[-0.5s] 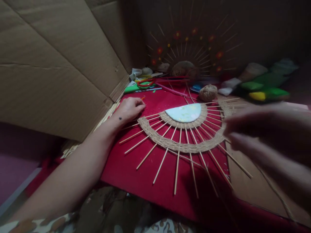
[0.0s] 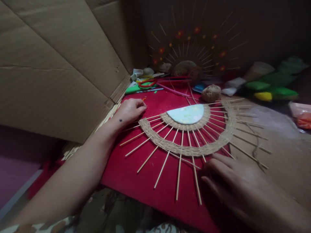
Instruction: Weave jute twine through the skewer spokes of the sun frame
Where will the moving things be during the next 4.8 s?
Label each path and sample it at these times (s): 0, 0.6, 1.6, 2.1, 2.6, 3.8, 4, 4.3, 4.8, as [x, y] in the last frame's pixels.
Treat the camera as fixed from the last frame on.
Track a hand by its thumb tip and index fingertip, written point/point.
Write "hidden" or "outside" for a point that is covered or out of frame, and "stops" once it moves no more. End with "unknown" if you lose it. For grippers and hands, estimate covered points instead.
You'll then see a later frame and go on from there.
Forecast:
jute twine strand: [197, 167] [206, 171] [206, 172] [206, 172] [208, 172] [213, 167] [217, 166] [221, 165] [206, 159]
left hand: [146, 108]/[146, 110] [146, 108]/[144, 109] [147, 109]/[144, 109] [156, 113]/[154, 114] [157, 118]/[154, 120] [157, 118]/[153, 122] [159, 117]/[155, 121] [160, 118]/[156, 123] [160, 123]/[156, 127]
right hand: [207, 173]/[215, 183] [217, 175]/[223, 185] [216, 181]/[219, 190] [218, 181]/[222, 192] [219, 180]/[225, 192] [226, 176]/[232, 189] [229, 173]/[234, 183] [233, 169]/[239, 179] [224, 166]/[218, 164]

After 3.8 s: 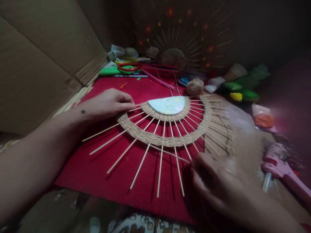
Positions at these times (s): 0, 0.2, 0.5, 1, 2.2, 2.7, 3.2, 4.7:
jute twine strand: [187, 161] [191, 159] [195, 158] [182, 153] hidden hidden [197, 202] [205, 152]
left hand: [137, 108]/[132, 113] [138, 108]/[134, 113] [140, 110]/[136, 115] [139, 114]/[135, 119] stops
right hand: [198, 169]/[202, 180] [201, 166]/[204, 175] [204, 161]/[208, 169] [198, 159]/[192, 157] unknown

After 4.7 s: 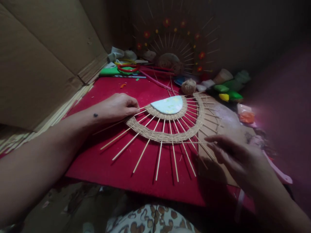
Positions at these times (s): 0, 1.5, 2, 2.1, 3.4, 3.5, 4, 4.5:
woven skewer sun frame: [168, 119] [173, 119] [174, 119] [174, 119] [172, 121] [172, 121] [172, 121] [174, 121]
jute twine strand: [198, 142] [199, 152] [199, 149] [198, 148] [191, 178] [193, 178] [202, 141] [198, 139]
left hand: [139, 112]/[135, 116] [178, 140]/[180, 121] [176, 132]/[173, 134] [176, 133]/[172, 134] [175, 142]/[173, 132] [176, 143]/[173, 132] [174, 145]/[172, 134] [177, 141]/[173, 131]
right hand: [211, 145]/[205, 145] [208, 154]/[204, 157] [207, 152]/[203, 155] [206, 151]/[203, 154] [207, 189]/[199, 194] [210, 189]/[200, 192] [211, 140]/[208, 142] [205, 139]/[201, 140]

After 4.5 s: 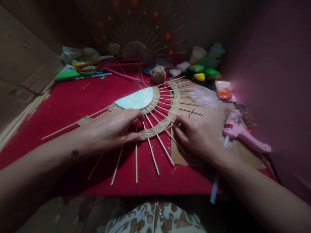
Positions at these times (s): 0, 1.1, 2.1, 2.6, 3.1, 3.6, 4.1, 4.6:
woven skewer sun frame: [139, 114] [136, 110] [135, 112] [135, 112] [131, 106] [127, 100] [126, 103] [126, 104]
jute twine strand: [172, 127] [175, 141] [175, 150] [174, 118] [162, 120] [153, 121] [157, 116] [157, 121]
left hand: [144, 135]/[142, 125] [150, 127]/[151, 119] [148, 129]/[149, 118] [144, 133]/[150, 120] unknown
right hand: [177, 126]/[175, 128] [185, 143]/[181, 149] [189, 152]/[191, 161] [183, 114]/[181, 118] [167, 119]/[166, 121] [160, 120]/[159, 122] [163, 115]/[160, 116] [163, 120]/[160, 123]

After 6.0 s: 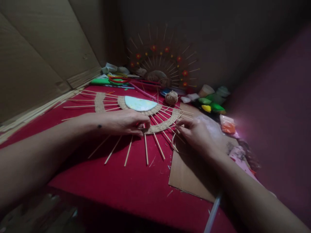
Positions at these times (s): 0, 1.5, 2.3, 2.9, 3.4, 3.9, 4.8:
jute twine strand: [174, 134] [208, 136] [191, 130] [166, 135] [172, 134] [172, 144] [184, 131]
left hand: [145, 133]/[147, 131] [155, 130]/[153, 127] [155, 133]/[154, 129] [154, 131]/[154, 132] [155, 135]/[153, 131] [155, 134]/[154, 130] [155, 137]/[154, 131]
right hand: [181, 127]/[174, 129] [212, 142]/[211, 142] [203, 134]/[193, 126] [172, 133]/[171, 137] [177, 135]/[174, 137] [181, 144]/[176, 148] [190, 129]/[189, 133]

